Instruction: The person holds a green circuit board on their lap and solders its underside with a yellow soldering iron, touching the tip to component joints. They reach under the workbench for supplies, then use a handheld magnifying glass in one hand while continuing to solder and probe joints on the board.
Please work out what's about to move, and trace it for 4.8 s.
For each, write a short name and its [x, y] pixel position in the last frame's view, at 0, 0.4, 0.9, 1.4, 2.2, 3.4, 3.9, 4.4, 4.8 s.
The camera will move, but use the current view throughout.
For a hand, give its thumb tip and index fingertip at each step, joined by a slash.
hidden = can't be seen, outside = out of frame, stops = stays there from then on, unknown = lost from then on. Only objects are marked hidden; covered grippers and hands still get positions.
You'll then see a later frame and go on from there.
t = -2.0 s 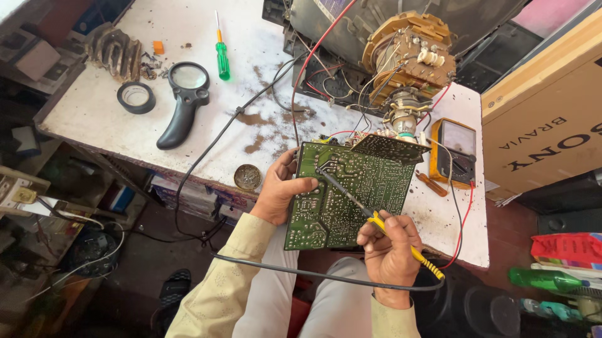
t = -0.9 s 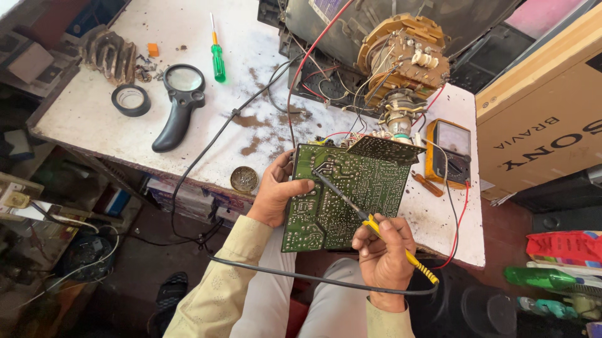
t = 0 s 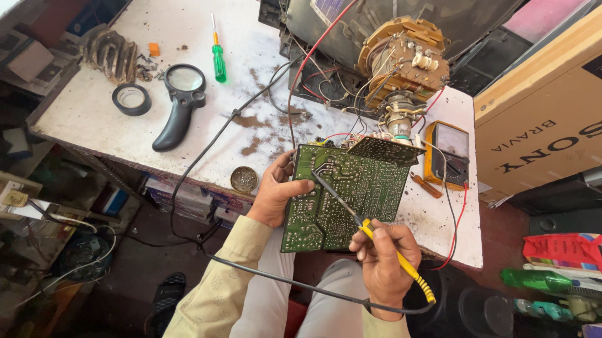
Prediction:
green circuit board: [341, 197] [342, 197] [341, 198] [343, 197] [329, 187] stops
yellow soldering iron: [369, 228] [359, 237] [371, 228] [373, 227] [468, 272] [462, 260] [375, 216] [371, 216] [369, 217]
left hand: [310, 185]/[309, 151] [309, 185]/[308, 152] [309, 186]/[308, 152] [311, 187]/[310, 153] [301, 180]/[306, 152] [300, 178]/[300, 144] stops
right hand: [382, 231]/[376, 228] [365, 243]/[364, 236] [386, 229]/[378, 227] [390, 226]/[381, 225] [477, 273]/[472, 272] [476, 266]/[465, 268] [392, 217]/[382, 215] [388, 215]/[378, 213] [387, 216]/[377, 213]

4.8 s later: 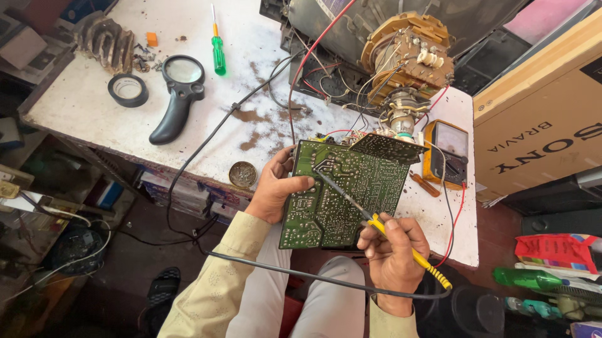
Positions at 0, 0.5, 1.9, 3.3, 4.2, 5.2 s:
yellow soldering iron: [376, 223] [480, 273] [466, 279] [376, 216] [375, 216] [467, 278]
left hand: [310, 182]/[308, 147] [305, 187]/[305, 154] [309, 191]/[315, 160] [313, 185]/[312, 151] [313, 185]/[313, 152] [305, 187]/[312, 159]
right hand: [394, 223]/[384, 220] [502, 281]/[493, 279] [473, 279]/[467, 278] [391, 215]/[382, 215] [389, 216]/[381, 216] [474, 279]/[469, 281]

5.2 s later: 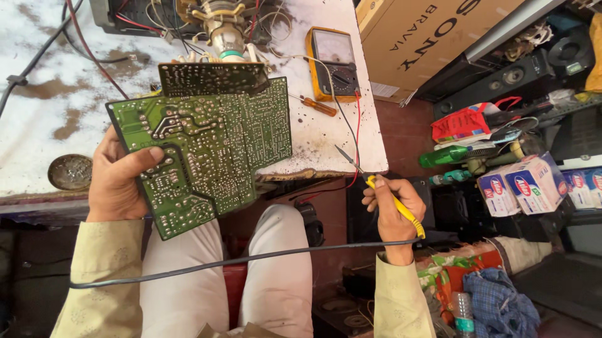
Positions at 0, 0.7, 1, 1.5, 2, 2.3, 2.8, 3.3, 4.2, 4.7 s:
green circuit board: [202, 149] [202, 150] [202, 150] [207, 153] [215, 145] [212, 143] [212, 143] [211, 143] [211, 143] [200, 153]
yellow soldering iron: [374, 183] [368, 179] [370, 180] [378, 181] [281, 162] [257, 154] [257, 155] [258, 155] [257, 159] [386, 174]
left hand: [157, 154]/[154, 117] [158, 154]/[153, 116] [158, 154]/[152, 115] [160, 152]/[149, 112] [164, 144]/[152, 103] [162, 144]/[149, 101] [162, 142]/[148, 99] [163, 143]/[149, 100] [163, 143]/[149, 101] [153, 154]/[144, 113]
right hand: [380, 181]/[377, 184] [373, 179]/[370, 179] [375, 177]/[372, 178] [386, 181]/[382, 182] [297, 158]/[287, 158] [272, 145]/[263, 150] [272, 146]/[264, 151] [275, 147]/[266, 152] [271, 151]/[264, 155] [401, 174]/[393, 175]

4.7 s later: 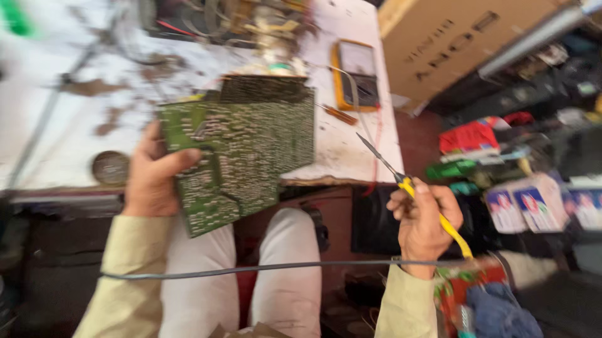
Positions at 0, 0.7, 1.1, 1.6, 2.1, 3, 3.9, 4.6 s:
green circuit board: [235, 158] [235, 155] [235, 156] [235, 156] [249, 158] stops
yellow soldering iron: [408, 187] [389, 191] [391, 189] [392, 187] [333, 172] [302, 158] [300, 163] [298, 163]
right hand: [423, 188]/[414, 188] [395, 189]/[391, 190] [397, 186]/[393, 189] [399, 187]/[395, 187] [350, 171]/[339, 169] [318, 153]/[308, 154] [315, 156]/[307, 160] [313, 158]/[304, 160]

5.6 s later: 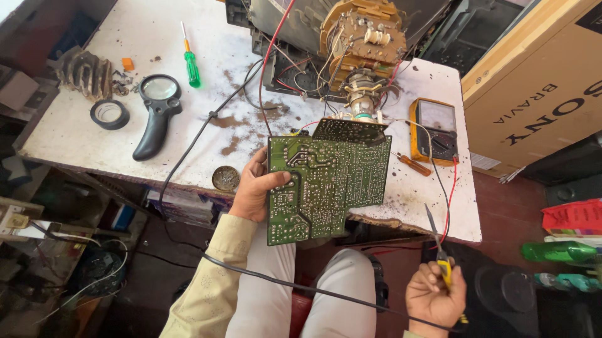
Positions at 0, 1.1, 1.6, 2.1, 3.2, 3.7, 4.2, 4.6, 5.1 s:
yellow soldering iron: [444, 269] [356, 220] [354, 220] [352, 220] [351, 219] [351, 220] [435, 255] [427, 258] [445, 274]
right hand: [459, 270]/[450, 263] [362, 226]/[360, 217] [357, 227]/[357, 216] [357, 226]/[357, 217] [356, 226]/[356, 217] [357, 227]/[357, 217] [452, 256]/[441, 250] [439, 259]/[432, 254] [462, 276]/[450, 269]

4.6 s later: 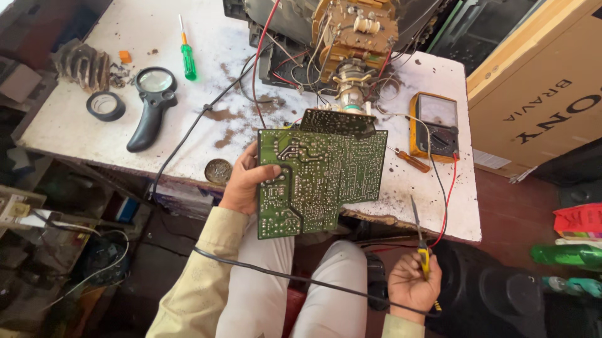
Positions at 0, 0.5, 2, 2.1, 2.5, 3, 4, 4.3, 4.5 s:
yellow soldering iron: [424, 257] [441, 273] hidden hidden [432, 297] [435, 269] [377, 256] [366, 263] [370, 269]
left hand: [277, 170]/[280, 140] [279, 168]/[282, 140] [271, 165]/[273, 136] [264, 161]/[271, 135] [251, 145]/[272, 135] [251, 143]/[272, 136] [254, 143]/[274, 137] stops
right hand: [437, 258]/[429, 253] [459, 276]/[447, 269] unknown

